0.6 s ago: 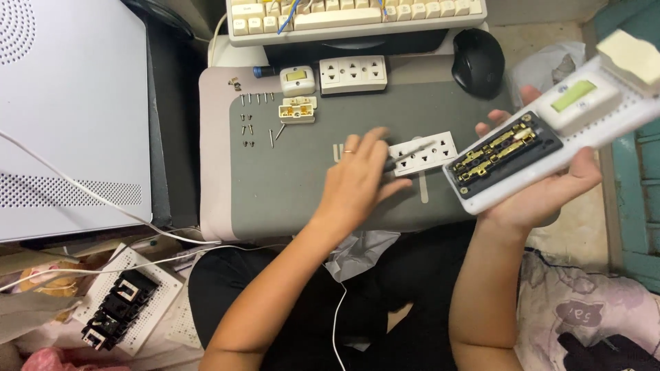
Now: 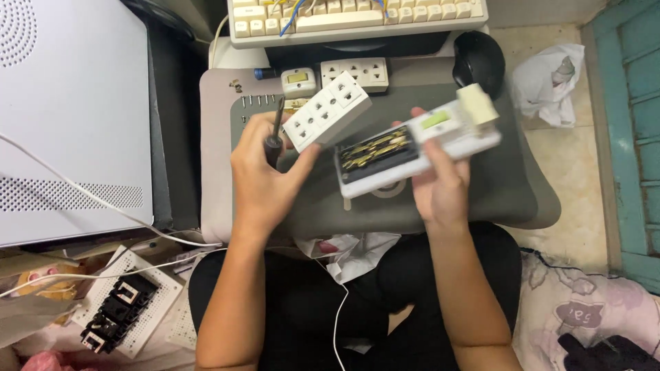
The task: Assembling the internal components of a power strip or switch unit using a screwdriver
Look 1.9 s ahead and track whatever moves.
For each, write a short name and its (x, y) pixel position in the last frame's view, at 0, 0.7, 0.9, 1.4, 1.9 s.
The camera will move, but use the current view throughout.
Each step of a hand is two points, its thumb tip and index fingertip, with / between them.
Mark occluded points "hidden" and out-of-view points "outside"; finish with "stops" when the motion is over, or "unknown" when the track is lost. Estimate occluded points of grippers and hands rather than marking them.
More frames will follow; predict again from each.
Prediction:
white mounting board with switch and exposed socket base: (418, 146) (392, 174) stops
white three-outlet socket cover: (326, 111) (334, 134) (332, 132) (334, 138) (360, 147)
black-handled screwdriver: (275, 135) (287, 143) (283, 143) (289, 144) (323, 153)
left hand: (319, 143)/(285, 156) (316, 159)/(285, 163) (315, 158)/(285, 162) (315, 160)/(286, 163) (340, 169)/(319, 171)
right hand: (428, 140)/(447, 108) (418, 179)/(431, 145) (409, 185)/(427, 133) (382, 193)/(376, 162) (394, 191)/(395, 157)

